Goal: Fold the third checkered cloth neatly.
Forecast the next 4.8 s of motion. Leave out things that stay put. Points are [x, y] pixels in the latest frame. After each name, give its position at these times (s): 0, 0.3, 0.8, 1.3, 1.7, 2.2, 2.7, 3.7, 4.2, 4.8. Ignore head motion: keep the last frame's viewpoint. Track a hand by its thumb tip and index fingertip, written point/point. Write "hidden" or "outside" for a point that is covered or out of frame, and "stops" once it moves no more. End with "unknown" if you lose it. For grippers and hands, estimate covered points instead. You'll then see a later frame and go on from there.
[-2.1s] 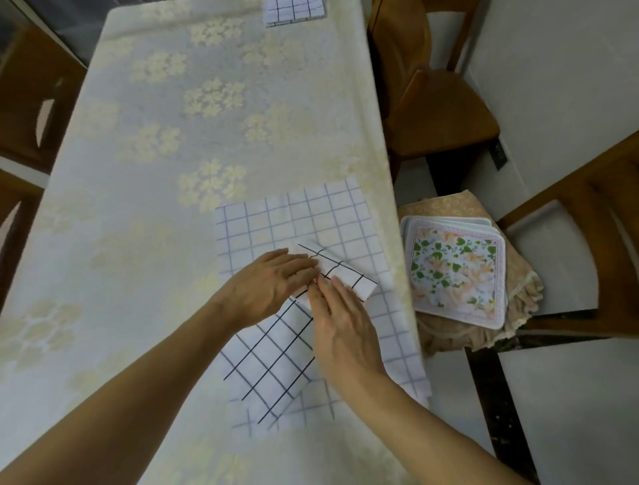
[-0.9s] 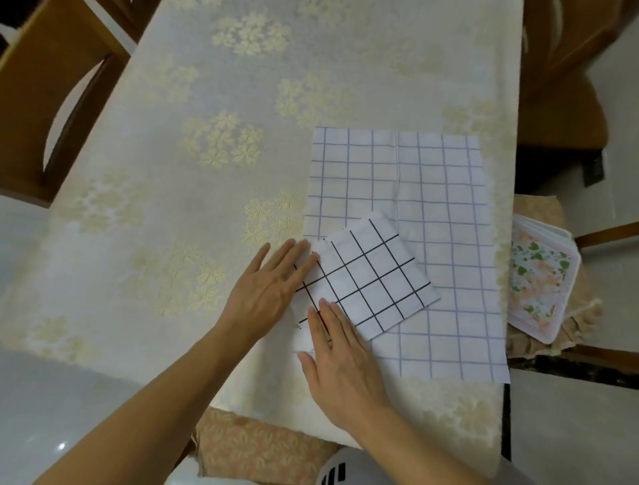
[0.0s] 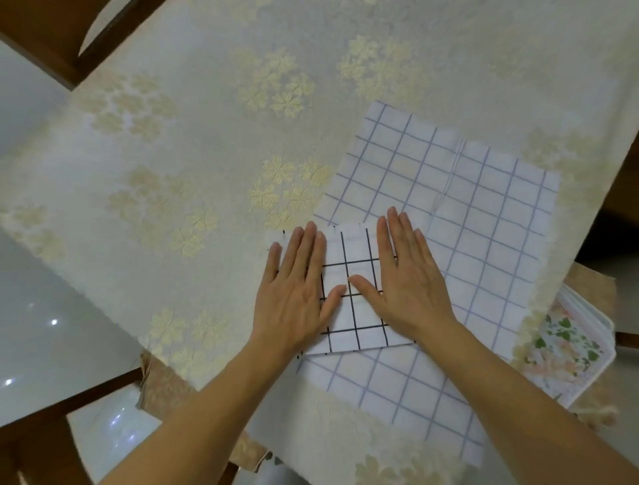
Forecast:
white cloth with black checks: [344, 290] [346, 292] [346, 292] [347, 289] [351, 290] [360, 300] [360, 305] [390, 286] [373, 296] [367, 305]
left hand: [339, 285]/[315, 237] [348, 312]/[320, 262] [334, 306]/[305, 256] [346, 277]/[316, 227] [370, 293]/[372, 238] [411, 279]/[432, 267] [413, 265]/[418, 264] [373, 238]/[416, 213] [330, 311]/[371, 281] [341, 335]/[358, 296]
right hand: [354, 274]/[387, 220] [360, 306]/[391, 249] [367, 301]/[400, 244] [364, 265]/[397, 215] [404, 278]/[426, 230] [424, 311]/[438, 291] [421, 293]/[426, 285] [436, 279]/[438, 231] [401, 338]/[388, 298] [374, 345]/[384, 316]

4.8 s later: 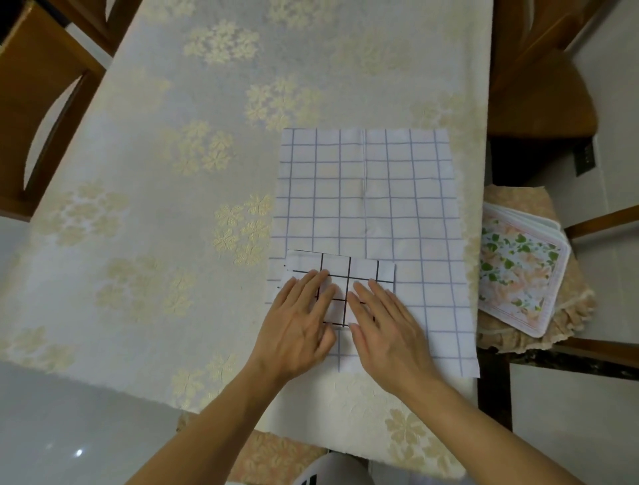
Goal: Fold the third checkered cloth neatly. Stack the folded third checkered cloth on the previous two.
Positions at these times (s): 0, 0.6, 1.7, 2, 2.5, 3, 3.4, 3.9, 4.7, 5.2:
white cloth with black checks: [338, 291] [338, 290] [340, 290] [340, 289] [339, 291] [339, 287] [342, 289] [359, 319] [382, 431] outside
left hand: [327, 323]/[330, 288] [337, 295]/[329, 254] [327, 286]/[306, 244] [284, 279]/[276, 274] [295, 283]/[281, 290] [290, 277]/[284, 284] [290, 291]/[281, 307] [301, 316]/[312, 325] [313, 483]/outside outside
right hand: [356, 320]/[356, 294] [342, 300]/[362, 253] [361, 300]/[384, 254] [395, 290]/[405, 282] [381, 289]/[392, 301] [382, 282]/[388, 294] [384, 278]/[395, 283] [403, 305]/[410, 318] [420, 353]/[457, 389] outside

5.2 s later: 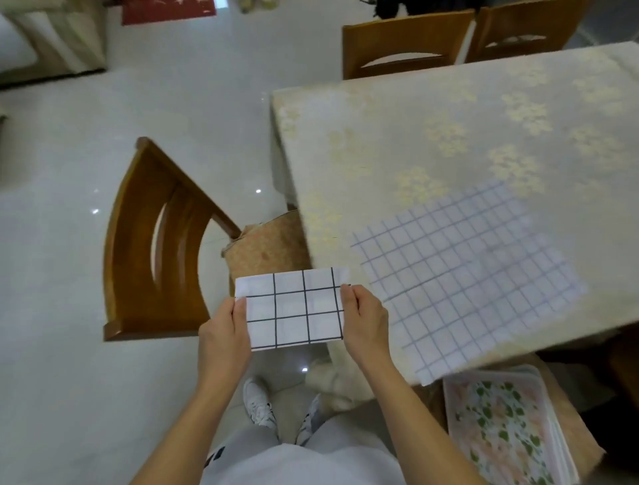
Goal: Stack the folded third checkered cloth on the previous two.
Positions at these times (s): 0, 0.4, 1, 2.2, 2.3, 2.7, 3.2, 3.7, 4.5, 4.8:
white cloth with black checks: [294, 307] [192, 298] outside [71, 40] [88, 33] outside outside outside outside outside
left hand: [239, 300]/[247, 322] [123, 300]/[140, 315] outside [35, 25]/[39, 43] [55, 16]/[57, 35] outside outside outside outside outside
right hand: [346, 287]/[343, 312] [249, 265]/[243, 287] [35, 218]/[25, 246] [118, 41]/[110, 51] [133, 36]/[124, 44] [182, 1]/[172, 6] outside outside outside outside

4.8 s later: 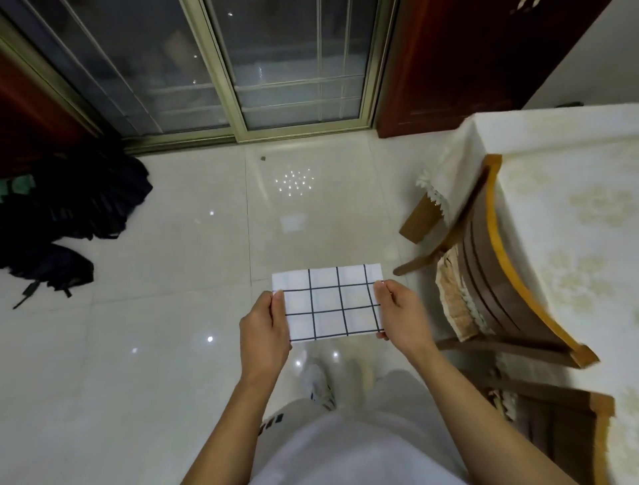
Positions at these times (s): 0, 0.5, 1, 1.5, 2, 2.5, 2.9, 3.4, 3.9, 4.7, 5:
white cloth with black checks: [329, 302] [324, 175] [378, 63] [439, 23] outside outside outside outside outside outside outside
left hand: [274, 292]/[279, 320] [284, 159]/[284, 178] [348, 45]/[352, 55] [418, 2]/[415, 15] outside outside outside outside outside outside outside
right hand: [378, 284]/[376, 305] [363, 168]/[361, 188] [413, 65]/[407, 82] [469, 36]/[464, 44] outside/[507, 3] outside/[572, 1] outside outside outside outside outside

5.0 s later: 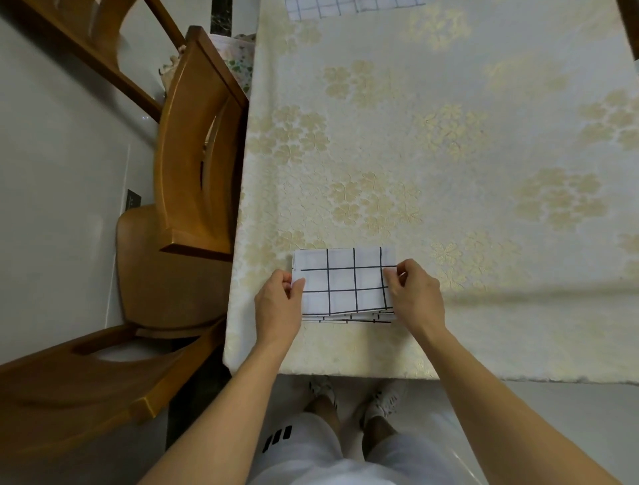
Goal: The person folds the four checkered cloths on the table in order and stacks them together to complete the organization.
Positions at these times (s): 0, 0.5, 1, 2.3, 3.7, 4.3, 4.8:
white cloth with black checks: [343, 280] [341, 284] [354, 292] [354, 292] hidden hidden hidden
left hand: [299, 279]/[295, 285] [295, 284]/[283, 280] [325, 282]/[317, 254] [530, 414]/[532, 366] outside outside outside
right hand: [391, 268]/[393, 279] [394, 273]/[402, 278] [421, 275]/[428, 254] [570, 444]/[615, 412] outside outside outside

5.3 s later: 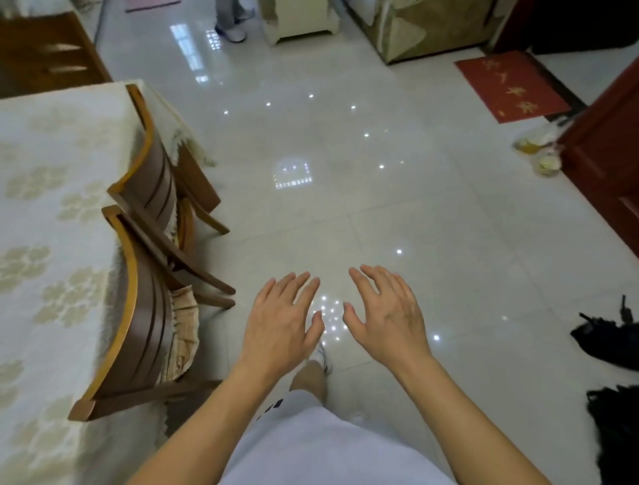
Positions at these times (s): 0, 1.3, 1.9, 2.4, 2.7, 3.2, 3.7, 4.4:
left hand: [318, 312]/[311, 282] [228, 100]/[221, 96] [198, 47]/[190, 48] [128, 28]/[122, 36] [90, 19]/[86, 28] [67, 12]/[61, 19] outside outside
right hand: [351, 303]/[358, 276] [250, 96]/[249, 83] [220, 43]/[213, 32] [145, 28]/[139, 25] [108, 17]/[102, 17] [82, 8]/[72, 6] outside outside

